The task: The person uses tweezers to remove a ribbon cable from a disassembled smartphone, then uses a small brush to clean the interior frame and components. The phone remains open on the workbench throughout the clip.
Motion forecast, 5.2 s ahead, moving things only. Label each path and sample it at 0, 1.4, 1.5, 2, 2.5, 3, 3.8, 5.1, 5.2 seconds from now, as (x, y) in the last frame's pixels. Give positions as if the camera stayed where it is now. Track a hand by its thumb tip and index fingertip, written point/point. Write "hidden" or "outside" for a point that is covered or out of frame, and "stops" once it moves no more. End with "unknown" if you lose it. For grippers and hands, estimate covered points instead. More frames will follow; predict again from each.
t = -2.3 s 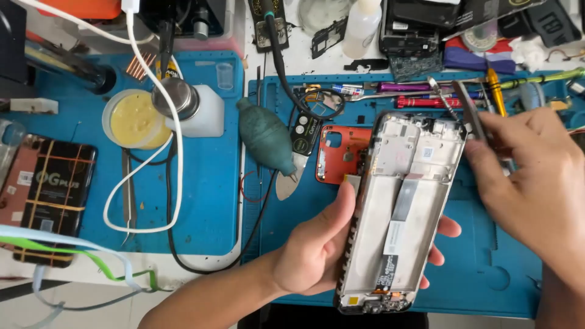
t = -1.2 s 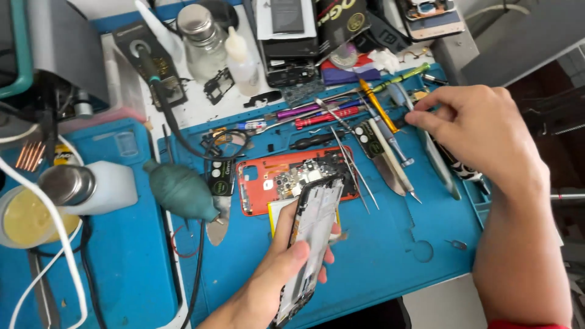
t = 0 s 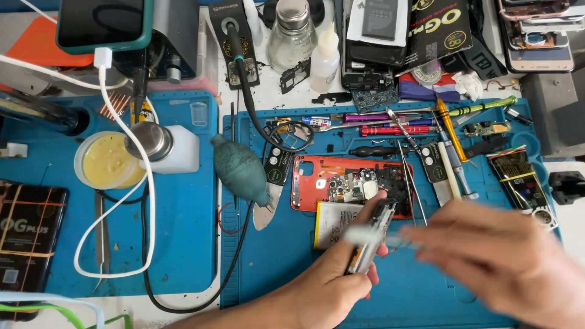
phone screen frame with ribbon cable: (370, 238) (374, 259) (375, 258) (372, 261) (354, 254) (343, 240) (349, 204) (334, 199) (330, 194)
pale blue toothbrush: (416, 240) (480, 207) (453, 206) (440, 217) (432, 211) (398, 232) (390, 252) (370, 270) (377, 260)
left hand: (366, 276)/(379, 196) (367, 284)/(388, 205) (369, 285)/(392, 214) (369, 274)/(394, 223) (367, 278)/(361, 179) (353, 269)/(352, 190) (347, 287)/(356, 167) (325, 192)/(336, 149) (323, 188)/(333, 145)
right hand: (430, 259)/(400, 230) (485, 217)/(461, 184) (463, 219)/(438, 188) (445, 222)/(425, 201) (433, 218)/(421, 196) (419, 235)/(399, 227) (406, 247)/(383, 242) (381, 267)/(355, 259) (391, 258)/(369, 246)

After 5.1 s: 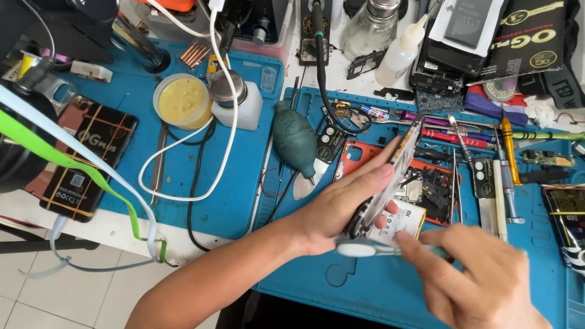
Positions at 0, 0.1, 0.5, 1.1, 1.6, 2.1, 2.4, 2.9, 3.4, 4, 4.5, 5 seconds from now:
phone screen frame with ribbon cable: (388, 181) (386, 176) (391, 181) (374, 171) (370, 167) (370, 168) (371, 170) (376, 181) (370, 160) (384, 169) (383, 173) (388, 182)
pale blue toothbrush: (416, 250) (425, 244) (427, 257) (465, 232) (435, 246) (449, 255) (451, 257) (452, 259) (531, 172) (526, 182) stops
long steel tweezers: (455, 190) (455, 190) (455, 190) (455, 190) (455, 190) (455, 190) (455, 190) (455, 190) (455, 190) (527, 191) (538, 273) (520, 274)
left hand: (388, 168)/(399, 137) (388, 164)/(396, 133) (396, 176)/(406, 140) (363, 146)/(389, 121) (362, 146)/(392, 145) (362, 149)/(397, 151) (360, 151)/(399, 150) (383, 195)/(396, 148) (381, 166)/(389, 116) (390, 192)/(416, 130) (389, 184)/(414, 145) (391, 192)/(415, 149)
right hand: (425, 252)/(400, 239) (437, 246)/(417, 230) (450, 261)/(422, 243) (452, 235)/(461, 213) (431, 253)/(428, 225) (448, 257)/(440, 231) (452, 263)/(445, 231) (450, 265)/(447, 251) (507, 182)/(540, 153) (515, 216)/(524, 178) (481, 273)/(505, 262) (463, 274)/(492, 263)

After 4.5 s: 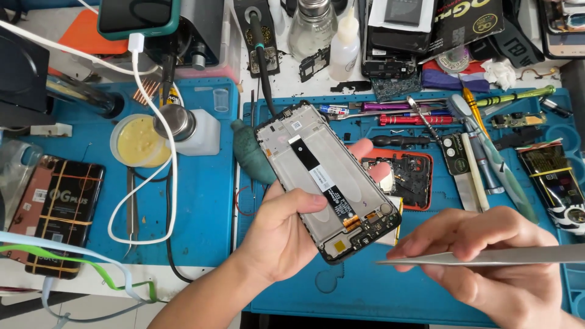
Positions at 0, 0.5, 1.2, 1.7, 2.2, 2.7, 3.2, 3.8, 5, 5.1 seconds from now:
phone screen frame with ribbon cable: (325, 181) (336, 187) (331, 184) (325, 181) (325, 181) (324, 181) (324, 180) (325, 180) (329, 171) (329, 171)
long steel tweezers: (489, 258) (478, 260) (473, 259) (469, 262) (462, 262) (452, 286) (498, 266) (512, 269) (515, 274) (514, 273)
left hand: (327, 194)/(355, 144) (337, 199)/(359, 147) (331, 200)/(350, 146) (333, 199)/(353, 155) (336, 199)/(357, 158) (335, 198)/(354, 151) (329, 199)/(350, 141) (328, 202)/(352, 151) stops
right hand: (439, 266)/(458, 251) (427, 267)/(451, 252) (427, 261)/(448, 249) (415, 267)/(437, 258) (415, 266)/(434, 258) (396, 283)/(412, 274) (452, 257)/(480, 251) (456, 255)/(486, 252) (454, 266)/(480, 260) (454, 264)/(481, 261)

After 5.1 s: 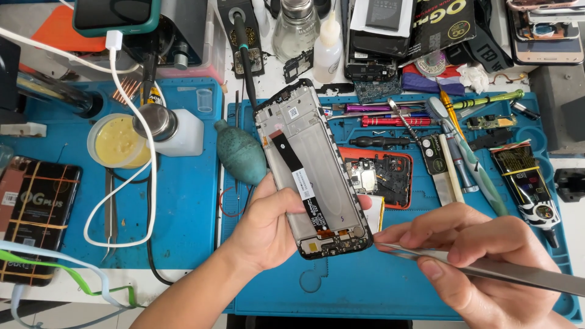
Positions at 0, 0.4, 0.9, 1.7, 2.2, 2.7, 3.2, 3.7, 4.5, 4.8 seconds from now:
phone screen frame with ribbon cable: (312, 172) (308, 168) (309, 175) (324, 177) (331, 182) (331, 182) (340, 194) (343, 203) (347, 206) (351, 214)
long steel tweezers: (484, 268) (475, 285) (481, 279) (470, 281) (470, 282) (477, 280) (478, 262) (479, 245) (495, 240) (505, 222)
left hand: (311, 198)/(331, 156) (310, 197)/(334, 155) (313, 203)/(335, 166) (324, 206)/(339, 171) (329, 208)/(336, 173) (327, 206)/(334, 171) (330, 214)/(343, 184) (332, 221)/(350, 189) (340, 224)/(361, 186) (338, 231)/(365, 194)
right hand: (430, 261)/(455, 257) (423, 269)/(443, 269) (425, 266)/(459, 257) (421, 270)/(451, 271) (416, 266)/(435, 268) (414, 263)/(432, 262) (416, 254)/(448, 250) (417, 249)/(452, 241) (414, 246)/(451, 241) (432, 228)/(465, 217)

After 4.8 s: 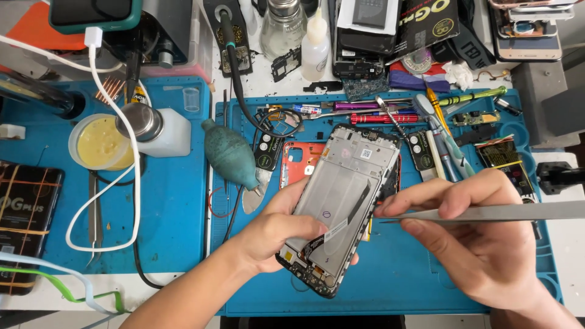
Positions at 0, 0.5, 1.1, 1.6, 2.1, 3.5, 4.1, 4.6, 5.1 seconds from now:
phone screen frame with ribbon cable: (339, 210) (341, 212) (339, 209) (337, 208) (341, 214) (335, 202) (330, 195) (324, 189) (323, 188)
long steel tweezers: (486, 214) (503, 203) (480, 215) (477, 208) (465, 204) (434, 229) (416, 237) (412, 240) (417, 226)
left hand: (326, 228)/(352, 191) (328, 233)/(354, 192) (326, 225)/(355, 188) (325, 225)/(353, 191) (325, 231)/(356, 190) (324, 221)/(341, 188) (318, 211)/(336, 175) (315, 207)/(331, 172) (316, 204)/(330, 169)
right hand: (417, 222)/(449, 209) (424, 217)/(456, 203) (412, 228)/(445, 218) (408, 223)/(438, 210) (412, 228)/(434, 210) (390, 245)/(419, 234) (379, 251)/(408, 239) (373, 255)/(394, 245) (375, 246)/(401, 235)

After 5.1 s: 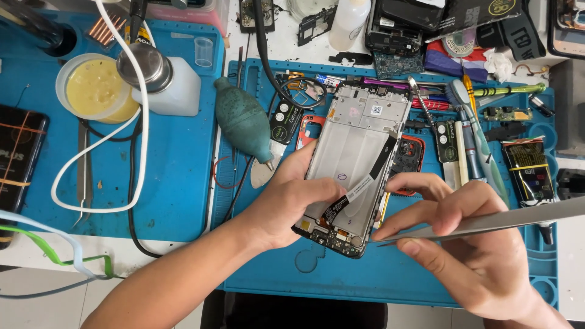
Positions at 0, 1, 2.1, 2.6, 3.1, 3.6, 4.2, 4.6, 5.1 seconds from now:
phone screen frame with ribbon cable: (352, 169) (344, 164) (335, 157) (339, 157) (347, 156) (336, 146) (329, 144) (326, 142) (346, 185)
pale blue toothbrush: (481, 142) (481, 142) (481, 142) (481, 142) (481, 142) (450, 242) (501, 204) (441, 195) (473, 161)
long steel tweezers: (484, 223) (482, 228) (354, 291) (520, 137) (526, 153) (580, 128) stops
left hand: (345, 185)/(359, 149) (339, 177)/(349, 149) (332, 168)/(343, 146) (334, 170)/(342, 132) (336, 168)/(345, 131) (323, 159)/(330, 122) (315, 157)/(329, 121) (320, 156)/(346, 123) (335, 191)/(370, 164)
right hand: (409, 238)/(445, 229) (413, 238)/(449, 229) (382, 249)/(411, 262) (478, 166)/(497, 140) (473, 148)/(487, 127) (442, 256)/(430, 219) (490, 210)/(500, 191) (435, 203)/(435, 189) (473, 161)/(478, 150)

